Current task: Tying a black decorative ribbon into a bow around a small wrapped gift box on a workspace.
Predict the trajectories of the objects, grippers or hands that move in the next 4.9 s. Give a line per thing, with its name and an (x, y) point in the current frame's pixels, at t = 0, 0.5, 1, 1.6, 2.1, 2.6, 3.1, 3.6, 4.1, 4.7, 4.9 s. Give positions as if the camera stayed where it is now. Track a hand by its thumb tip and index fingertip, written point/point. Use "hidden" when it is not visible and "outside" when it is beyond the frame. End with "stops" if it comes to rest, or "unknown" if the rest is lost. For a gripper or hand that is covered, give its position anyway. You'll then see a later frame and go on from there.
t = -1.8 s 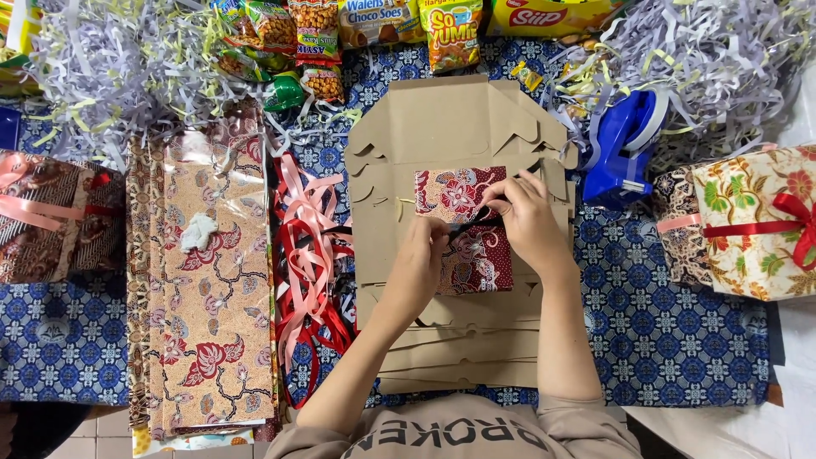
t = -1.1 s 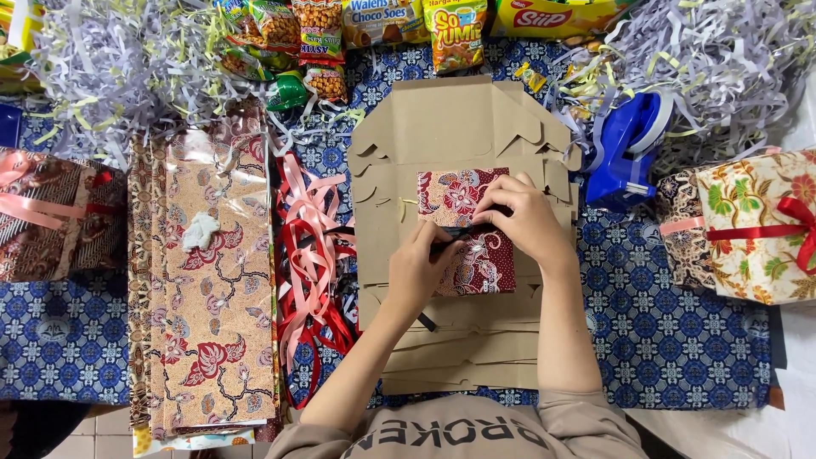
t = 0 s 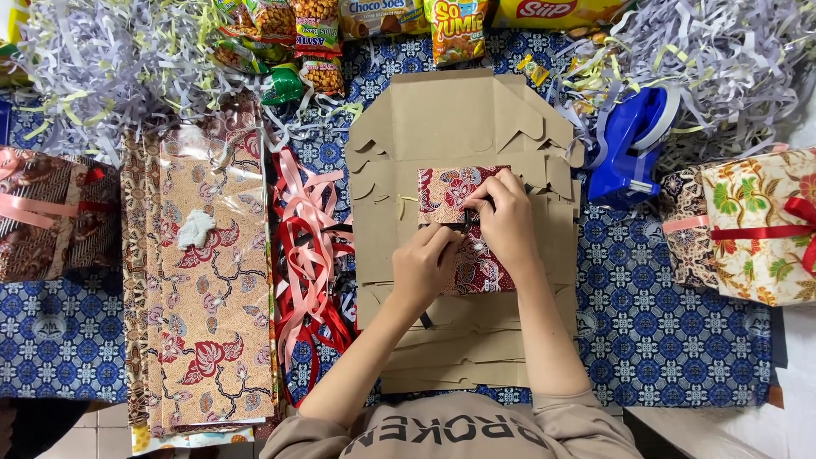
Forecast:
black ribbon: (464, 223) (463, 224) (462, 225) (462, 226) (460, 227) (461, 226) (461, 225) (461, 227) (459, 231) (474, 224) (480, 201)
left hand: (457, 235)/(454, 245) (453, 243)/(445, 240) (440, 243)/(434, 237) (438, 257)/(453, 250) (441, 254)/(445, 238) (447, 257)/(443, 248) (453, 253)/(450, 242) (451, 259)/(446, 254) (442, 286)/(444, 276) (473, 235)/(474, 228) (476, 204)/(481, 199)

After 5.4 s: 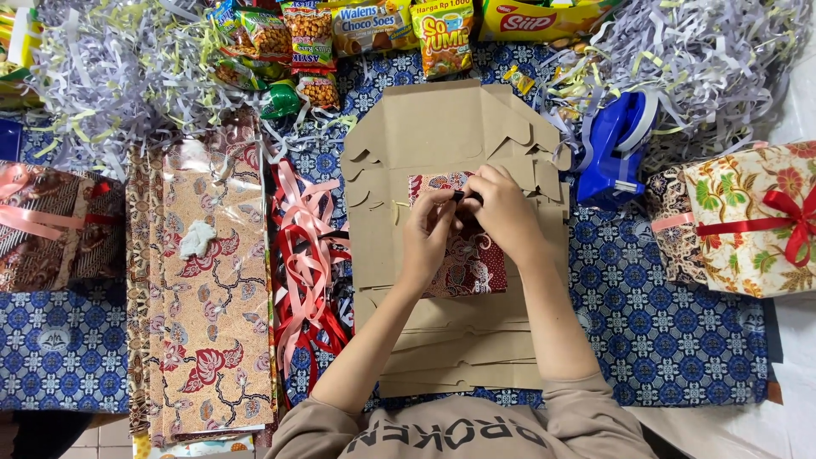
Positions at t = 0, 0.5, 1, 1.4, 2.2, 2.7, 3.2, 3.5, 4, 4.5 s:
black ribbon: (460, 200) (465, 207) (456, 207) (455, 204) (452, 206) (453, 219) stops
right hand: (463, 205)/(469, 201) (469, 189)/(475, 183) (464, 206)/(462, 202) (467, 228)/(465, 235) (459, 210)/(469, 205) (451, 219)/(462, 212) (451, 210)/(463, 211) (460, 207)/(469, 212) (465, 209)/(471, 213) (454, 206)/(465, 202)

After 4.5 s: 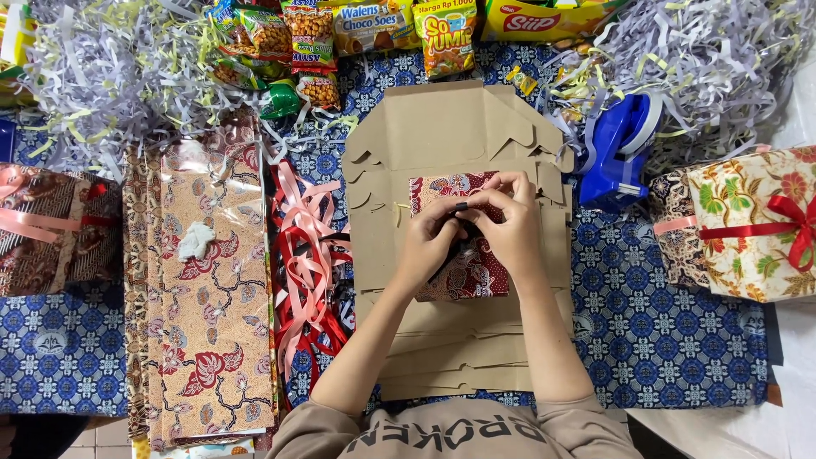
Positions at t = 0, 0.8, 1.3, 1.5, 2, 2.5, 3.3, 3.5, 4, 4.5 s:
black ribbon: (462, 222) (459, 213) (456, 216) (458, 216) (461, 217) (459, 216) (455, 214) (454, 215) (447, 209) (456, 215)
left hand: (454, 221)/(471, 204) (455, 208)/(466, 201) (449, 204)/(460, 203) (447, 204)/(457, 196) (446, 204)/(455, 196) (448, 209)/(459, 204) (442, 203)/(455, 200) (444, 202)/(458, 198) (453, 205)/(461, 201) (454, 213)/(448, 207)
right hand: (458, 210)/(470, 206) (471, 201)/(472, 192) (458, 218)/(467, 216) (464, 219)/(472, 215) (475, 223)/(480, 220) (462, 204)/(461, 200) (468, 209)/(471, 200) (462, 225)/(463, 224) (453, 222)/(456, 212) (456, 231)/(451, 213)

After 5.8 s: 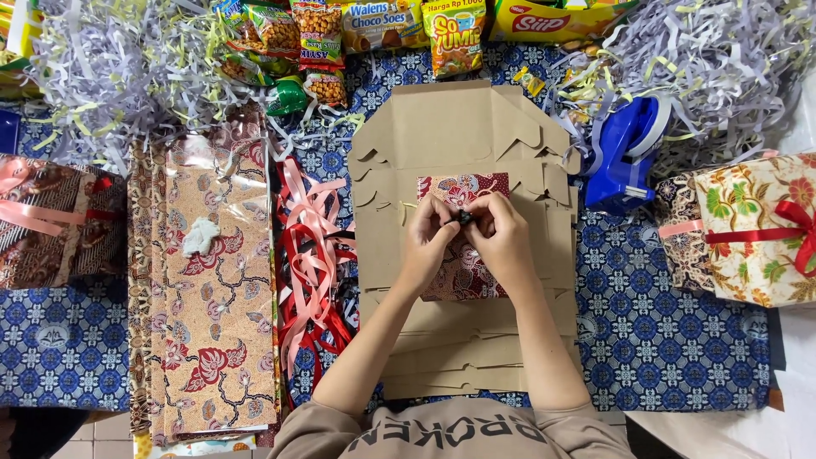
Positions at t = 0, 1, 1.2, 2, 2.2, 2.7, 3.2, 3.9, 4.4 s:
black ribbon: (464, 218) (468, 220) (464, 221) (462, 220) (462, 217) (457, 232) (454, 234) (459, 235) (464, 233)
left hand: (456, 225)/(447, 225) (465, 211)/(451, 219) (461, 209)/(449, 218) (457, 211)/(445, 217) (449, 215)/(438, 226) (450, 252)/(438, 264) (454, 262)/(444, 276) (445, 257)/(450, 253) (460, 253)/(458, 218)
right hand: (471, 222)/(468, 209) (477, 219)/(479, 223) (471, 221)/(470, 216) (461, 218)/(464, 212) (466, 208)/(471, 206) (468, 205)/(470, 205) (464, 201)/(465, 197) (501, 200)/(499, 194) (489, 254)/(496, 251)

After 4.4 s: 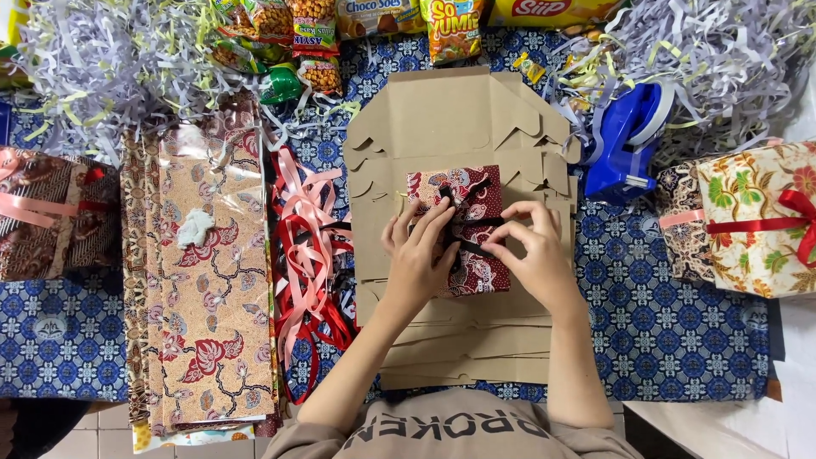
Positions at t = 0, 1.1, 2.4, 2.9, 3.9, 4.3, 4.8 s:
left hand: (457, 245)/(454, 210) (454, 246)/(461, 216) (443, 220)/(434, 213) (448, 221)/(437, 210) (448, 220)/(439, 218) (438, 227)/(426, 226) (439, 238)/(429, 240)
right hand: (485, 246)/(493, 243) (483, 227)/(477, 203) (448, 218)/(461, 219) (454, 218)/(461, 217) (447, 226)/(463, 213) (462, 225)/(474, 221) (505, 225)/(475, 212)

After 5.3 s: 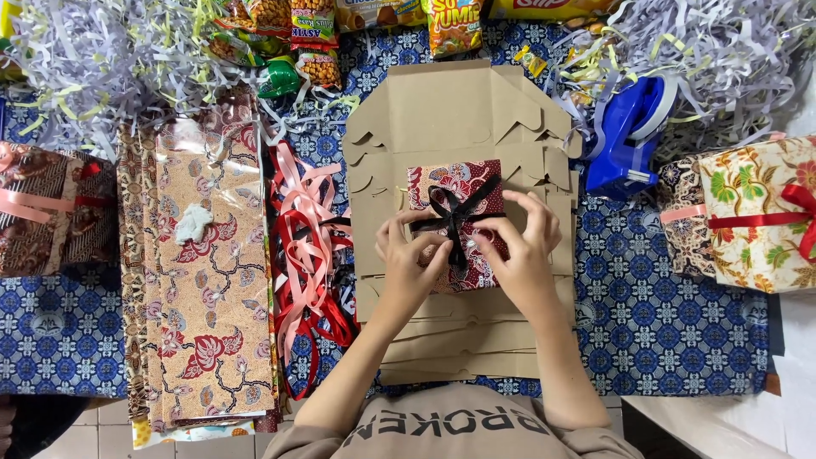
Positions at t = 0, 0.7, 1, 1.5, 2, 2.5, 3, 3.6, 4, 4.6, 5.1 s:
left hand: (451, 246)/(447, 248) (438, 241)/(438, 239) (439, 239)/(431, 226) (440, 237)/(431, 226) (439, 234)/(430, 222) (455, 250)/(438, 216) (439, 236)/(427, 208) (430, 231)/(420, 208) (437, 237)/(431, 215) (424, 233)/(435, 220) (437, 204)/(429, 186)
right hand: (475, 236)/(477, 227) (479, 242)/(476, 232) (487, 241)/(452, 235) (499, 234)/(454, 232) (500, 234)/(457, 231) (499, 232)/(459, 229) (498, 225)/(455, 221) (500, 229)/(454, 243) (537, 221)/(483, 235) (517, 221)/(472, 225) (503, 230)/(449, 224)

